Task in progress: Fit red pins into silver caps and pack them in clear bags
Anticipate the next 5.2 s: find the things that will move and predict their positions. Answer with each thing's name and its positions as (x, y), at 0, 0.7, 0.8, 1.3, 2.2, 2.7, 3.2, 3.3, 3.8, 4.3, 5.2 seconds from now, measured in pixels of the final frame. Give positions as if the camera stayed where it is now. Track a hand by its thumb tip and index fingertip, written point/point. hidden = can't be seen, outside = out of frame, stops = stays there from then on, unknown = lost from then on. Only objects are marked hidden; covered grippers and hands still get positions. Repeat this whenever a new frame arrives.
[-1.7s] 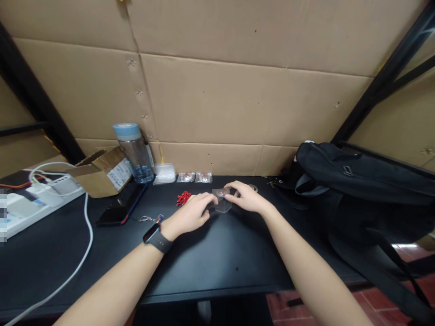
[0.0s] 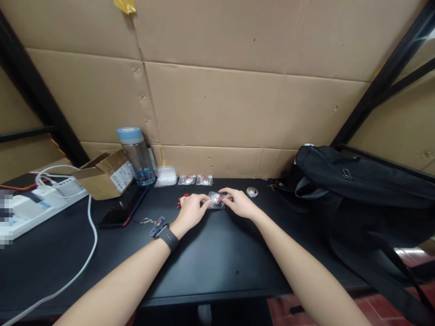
clear bag packed with silver caps: (215, 200) (214, 202) (215, 202) (216, 205) (215, 208) (223, 187) (219, 180) stops
left hand: (211, 201)/(212, 204) (208, 202)/(211, 204) (208, 201)/(211, 204) (209, 203)/(210, 194) (209, 206)/(208, 204) (182, 185)/(184, 181) (169, 189)/(174, 185) (166, 189)/(170, 182) (167, 186)/(171, 180) (163, 180)/(167, 176) (187, 194)/(188, 192)
right hand: (224, 200)/(218, 195) (222, 206)/(218, 198) (221, 206)/(219, 197) (223, 207)/(220, 202) (217, 215)/(214, 207) (230, 191)/(225, 188) (227, 183)/(224, 178) (233, 186)/(230, 180) (253, 195)/(248, 190) stops

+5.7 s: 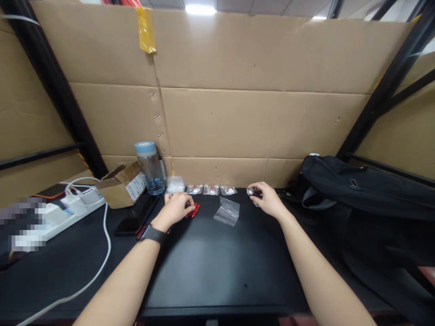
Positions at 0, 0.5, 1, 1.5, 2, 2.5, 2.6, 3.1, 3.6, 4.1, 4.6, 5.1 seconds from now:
silver cap: (252, 192) (219, 198) (214, 201) (214, 203) (214, 204) (214, 205) (215, 204) (215, 205) (216, 206) (219, 209) (221, 218) (223, 246)
red pin: hidden (213, 199) (212, 201) (212, 202) (212, 203) (212, 204) (212, 204) (212, 204) (212, 203) (217, 208) (220, 217) (223, 243)
left hand: (193, 206)/(192, 208) (213, 201)/(214, 202) (214, 204)/(217, 205) (210, 206)/(213, 208) (210, 207)/(214, 208) (219, 208)/(216, 208) (219, 207)/(215, 208) (218, 209)/(216, 206) (216, 206)/(210, 200) (218, 207)/(219, 205) (220, 220)/(220, 222) (225, 239)/(228, 231)
right hand: (253, 197)/(249, 190) (221, 209)/(221, 195) (216, 213)/(218, 197) (215, 214)/(217, 201) (213, 215)/(216, 200) (217, 217)/(216, 199) (217, 216)/(217, 198) (215, 217)/(216, 200) (219, 207)/(217, 205) (221, 207)/(220, 210) (223, 215)/(222, 218) (257, 203)/(256, 198)

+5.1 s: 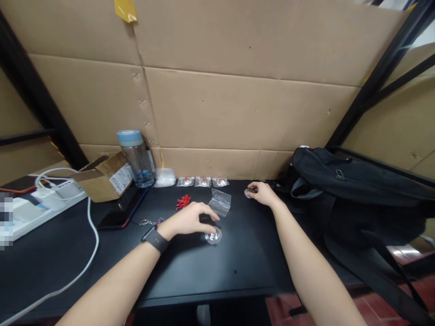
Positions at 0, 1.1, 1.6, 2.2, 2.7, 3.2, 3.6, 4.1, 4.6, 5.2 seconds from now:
silver cap: (213, 235) (212, 234) (212, 234) (212, 234) (212, 234) (212, 234) (212, 234) (212, 234) (212, 234) (210, 227)
silver cap: (249, 192) (248, 187) (214, 189) (206, 195) (205, 195) (207, 194) (204, 195) (207, 204) (220, 214) (226, 226)
red pin: hidden hidden (202, 191) (204, 194) (202, 194) (203, 193) (202, 194) (209, 199) (221, 210) hidden
left hand: (215, 229)/(219, 221) (192, 193)/(190, 193) (204, 196)/(201, 193) (210, 198)/(212, 197) (210, 197)/(210, 197) (207, 195)/(199, 192) (208, 197)/(199, 192) (204, 195)/(210, 199) (214, 212)/(209, 216) (209, 222)/(210, 227)
right hand: (249, 193)/(248, 189) (246, 188)/(247, 183) (216, 199)/(215, 188) (209, 205)/(208, 195) (206, 204)/(209, 194) (207, 203)/(211, 195) (207, 204)/(209, 196) (212, 201)/(211, 203) (223, 208)/(221, 209) (230, 224)/(227, 225)

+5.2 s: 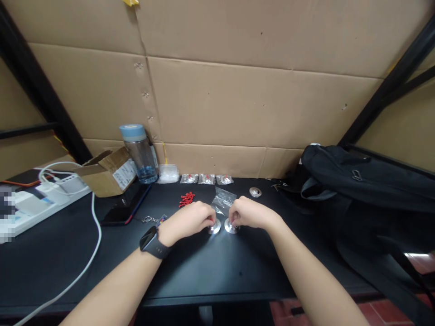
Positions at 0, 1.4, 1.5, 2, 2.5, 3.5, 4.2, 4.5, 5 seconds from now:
clear zip bag: (224, 200) (224, 200) (224, 200) (224, 200) (225, 199) (223, 205) (217, 199) (217, 199) (213, 197)
silver cap: (214, 226) (213, 195) (214, 196) (214, 196) hidden hidden hidden hidden hidden
silver cap: (231, 225) (216, 194) (216, 195) (217, 196) (234, 201) (239, 208) (227, 207) (224, 209) (224, 202)
left hand: (214, 222)/(214, 226) (214, 194)/(213, 195) (215, 194)/(214, 195) (213, 195)/(212, 196) (219, 213)/(224, 209) (221, 215)/(224, 206) (222, 216)/(222, 203) (221, 217)/(223, 205) (220, 216)/(223, 200)
right hand: (235, 224)/(232, 225) (218, 198)/(216, 186) (217, 199)/(216, 187) (215, 199)/(215, 187) (235, 210)/(229, 202) (237, 218)/(238, 213) (224, 217)/(229, 211) (229, 215)/(228, 211) (222, 207)/(223, 197)

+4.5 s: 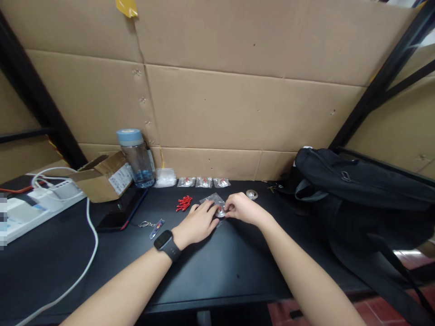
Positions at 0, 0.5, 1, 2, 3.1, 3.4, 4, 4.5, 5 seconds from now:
clear zip bag: (214, 202) (211, 199) (213, 199) (217, 201) (216, 199) (216, 198) (215, 205) (211, 199) (171, 172)
silver cap: (222, 212) (221, 205) (219, 197) hidden hidden hidden hidden hidden hidden
left hand: (219, 219)/(220, 207) (217, 219)/(220, 203) (216, 219)/(221, 201) (209, 205)/(210, 206) (210, 198)/(212, 199) (209, 199)/(210, 190) (210, 204)/(210, 203) (213, 211)/(213, 190) (169, 176)/(171, 172)
right hand: (226, 217)/(225, 214) (219, 209)/(220, 200) (221, 201)/(219, 194) (223, 203)/(226, 204) (220, 197)/(215, 197) (217, 202)/(215, 197) (222, 200)/(217, 198) (216, 198)/(211, 197) (223, 195)/(218, 190)

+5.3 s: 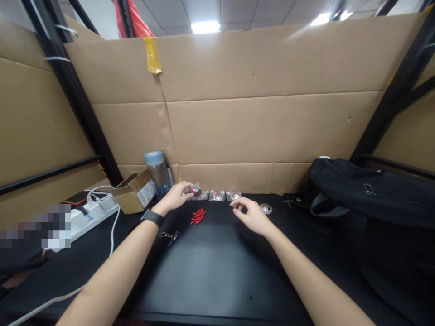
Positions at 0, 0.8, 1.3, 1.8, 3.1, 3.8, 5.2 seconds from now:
clear zip bag: (194, 190) (249, 194) (248, 197) stops
silver cap: (266, 208) (265, 207) (265, 209) (244, 199) (222, 208) (222, 209) (232, 229)
red pin: hidden hidden hidden (204, 214) (221, 209) (222, 209) (233, 228)
left hand: (193, 193)/(195, 188) (247, 194)/(247, 190) (202, 208)/(202, 207) (199, 212)/(200, 214) (219, 209)/(220, 211) (219, 209)/(220, 212) (196, 211)/(198, 211)
right hand: (235, 211)/(231, 208) (267, 211)/(263, 208) (267, 212)/(263, 203) (246, 206)/(242, 198) (222, 218)/(224, 203) (221, 218)/(224, 211) (262, 214)/(259, 206)

